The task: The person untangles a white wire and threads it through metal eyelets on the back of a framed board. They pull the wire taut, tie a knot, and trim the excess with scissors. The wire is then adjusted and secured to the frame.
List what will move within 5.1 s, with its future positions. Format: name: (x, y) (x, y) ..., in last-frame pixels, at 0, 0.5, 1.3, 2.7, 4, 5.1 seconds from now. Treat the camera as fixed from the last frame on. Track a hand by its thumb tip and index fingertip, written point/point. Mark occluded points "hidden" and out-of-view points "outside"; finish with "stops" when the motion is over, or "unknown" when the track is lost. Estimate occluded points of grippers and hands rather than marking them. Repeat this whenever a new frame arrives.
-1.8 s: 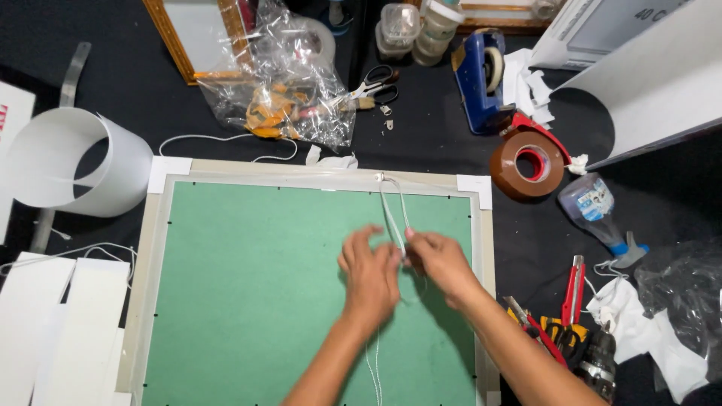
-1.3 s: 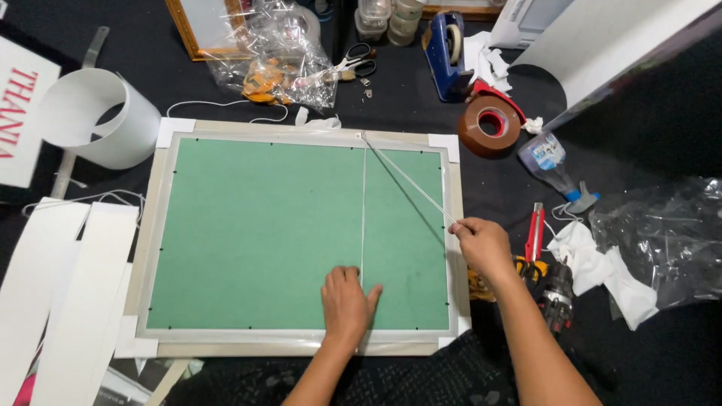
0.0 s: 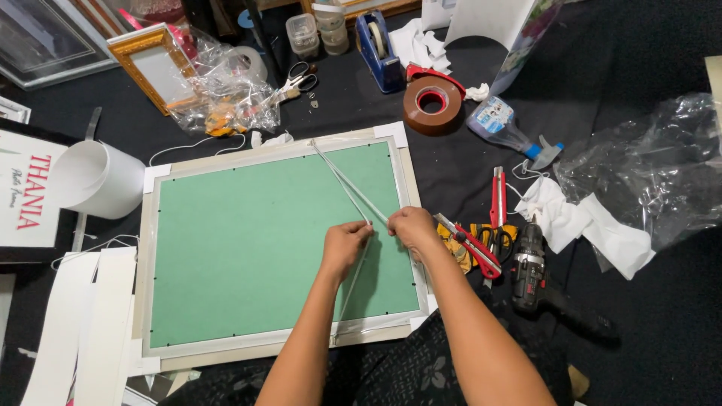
white wire: (359, 210) (353, 218) (347, 223) (338, 231) (326, 219) (325, 222)
left hand: (372, 229)/(370, 224) (368, 243)/(364, 241) (358, 244)/(357, 243) (327, 328)/(326, 327) (329, 331)/(330, 314) (332, 331)/(331, 319)
right hand: (392, 228)/(388, 226) (389, 227)/(389, 226) (397, 229)/(397, 229) (398, 221)/(397, 223) (405, 231)/(402, 230) (405, 245)/(406, 243)

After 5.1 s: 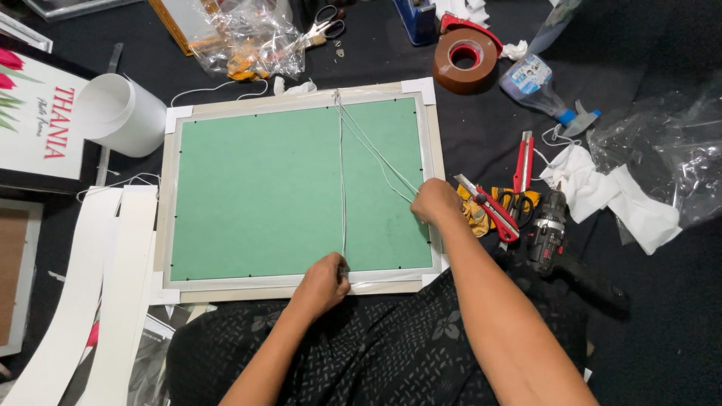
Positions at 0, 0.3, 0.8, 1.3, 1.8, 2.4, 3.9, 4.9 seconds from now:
right hand: (421, 204)/(422, 202) (422, 227)/(430, 214) (421, 211)/(428, 203) (422, 230)/(432, 224) (424, 208)/(425, 209) (425, 247)/(425, 246) (396, 187)/(392, 195) (415, 198)/(413, 201)

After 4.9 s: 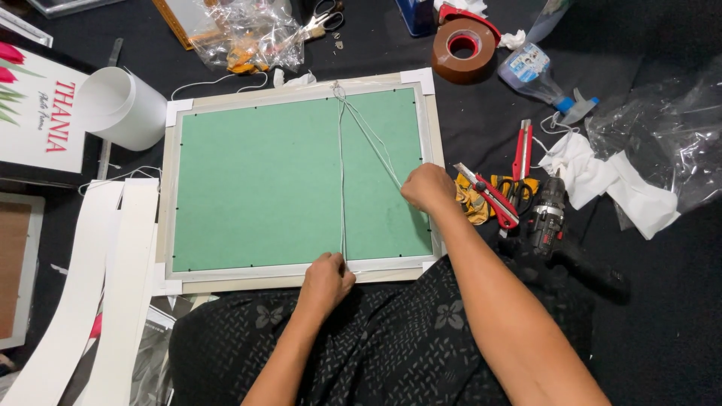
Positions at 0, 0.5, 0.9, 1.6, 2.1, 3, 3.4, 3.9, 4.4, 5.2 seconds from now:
left hand: (347, 275)/(342, 274) (351, 276)/(345, 271) (343, 267)/(342, 271) (340, 261)/(341, 261) (342, 265)/(341, 268) (343, 272)/(341, 275) (343, 280)/(341, 278) (345, 265)/(346, 269) stops
right hand: (414, 187)/(412, 191) (409, 168)/(408, 177) (401, 179)/(396, 180) (410, 188)/(406, 190) (411, 220)/(418, 213) (410, 197)/(404, 198) (404, 189)/(403, 185) (404, 177)/(398, 174) (401, 171)/(397, 168) (414, 212)/(404, 220)

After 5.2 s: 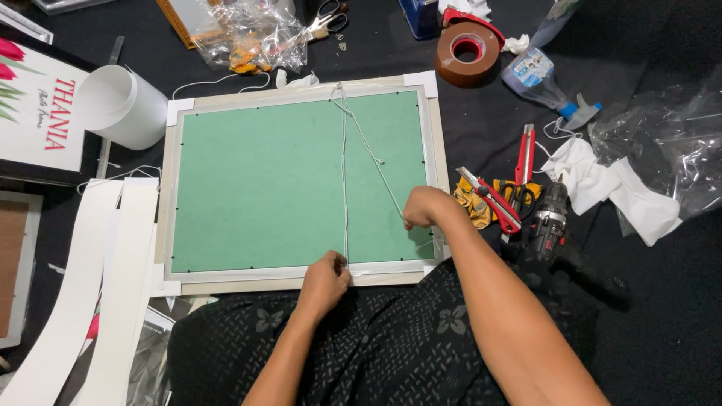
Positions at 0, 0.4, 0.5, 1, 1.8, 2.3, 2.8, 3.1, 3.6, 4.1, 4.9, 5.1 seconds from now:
white wire: (344, 173) (344, 148) (342, 138) (367, 141) (343, 142) (362, 134) (387, 135) (385, 138) stops
left hand: (346, 271)/(344, 264) (369, 163)/(362, 168) (370, 156)/(359, 160) (374, 158)/(376, 160) (353, 177)/(339, 169) (372, 151)/(368, 149) (401, 173)/(402, 178) (413, 186)/(412, 192) (347, 103)/(342, 105) (344, 102)/(344, 108) (348, 111)/(347, 121) (344, 121)/(344, 127)
right hand: (414, 214)/(404, 223) (418, 218)/(417, 217) (417, 217)/(418, 216) (420, 208)/(420, 210) (403, 153)/(399, 152) (405, 144)/(405, 147) (391, 128)/(393, 129) (392, 127)/(392, 130) (400, 123)/(397, 126) (393, 127)/(398, 127) (383, 129)/(383, 132) (386, 132)/(386, 134)

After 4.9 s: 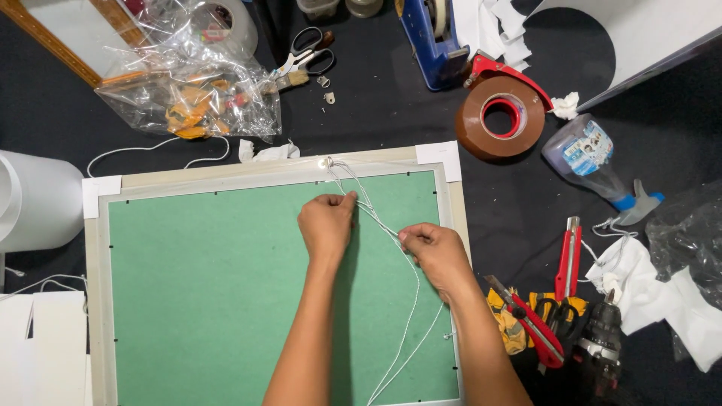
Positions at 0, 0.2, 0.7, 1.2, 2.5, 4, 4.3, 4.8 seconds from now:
white wire: (397, 240) (398, 242) (392, 237) (402, 246) (394, 227) (395, 267) (395, 268) (388, 230)
left hand: (349, 198)/(347, 207) (343, 207)/(343, 211) (376, 223)/(372, 221) (377, 229)/(367, 227) (376, 231)/(374, 237) (420, 311)/(411, 285) (437, 324)/(410, 290) (440, 327)/(437, 321)
right hand: (402, 238)/(399, 234) (404, 238)/(403, 235) (395, 234)/(389, 235) (410, 229)/(407, 229) (398, 230)/(396, 229) (429, 250)/(419, 250) (425, 249)/(417, 250) (397, 239)/(393, 239)

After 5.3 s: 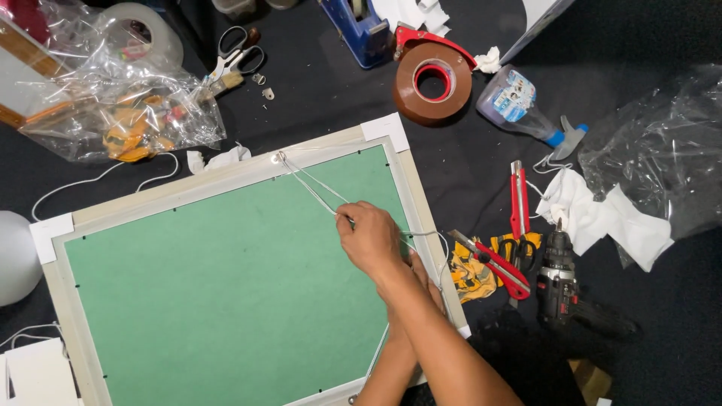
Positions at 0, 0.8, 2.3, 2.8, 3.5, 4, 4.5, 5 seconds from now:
white wire: (333, 209) (340, 203) (349, 210) (374, 233) (379, 236) (345, 206) (313, 197) (318, 204)
red utility knife with curved grip: (496, 265) (496, 265) (496, 265) (496, 265) (497, 261) (376, 262) (346, 230) (380, 208)
left hand: (425, 284)/(416, 252) (417, 277)/(411, 257) (341, 209)/(345, 205) (324, 205)/(326, 204) (320, 198)/(323, 196) (317, 197)/(322, 196) (306, 200)/(313, 198) (295, 208)/(306, 193)
right hand: (342, 218)/(337, 216) (350, 210)/(346, 208) (350, 210)/(346, 210) (449, 211)/(448, 215) (482, 264)/(492, 250) (353, 239)/(342, 232) (321, 212)/(322, 190) (334, 218)/(314, 195)

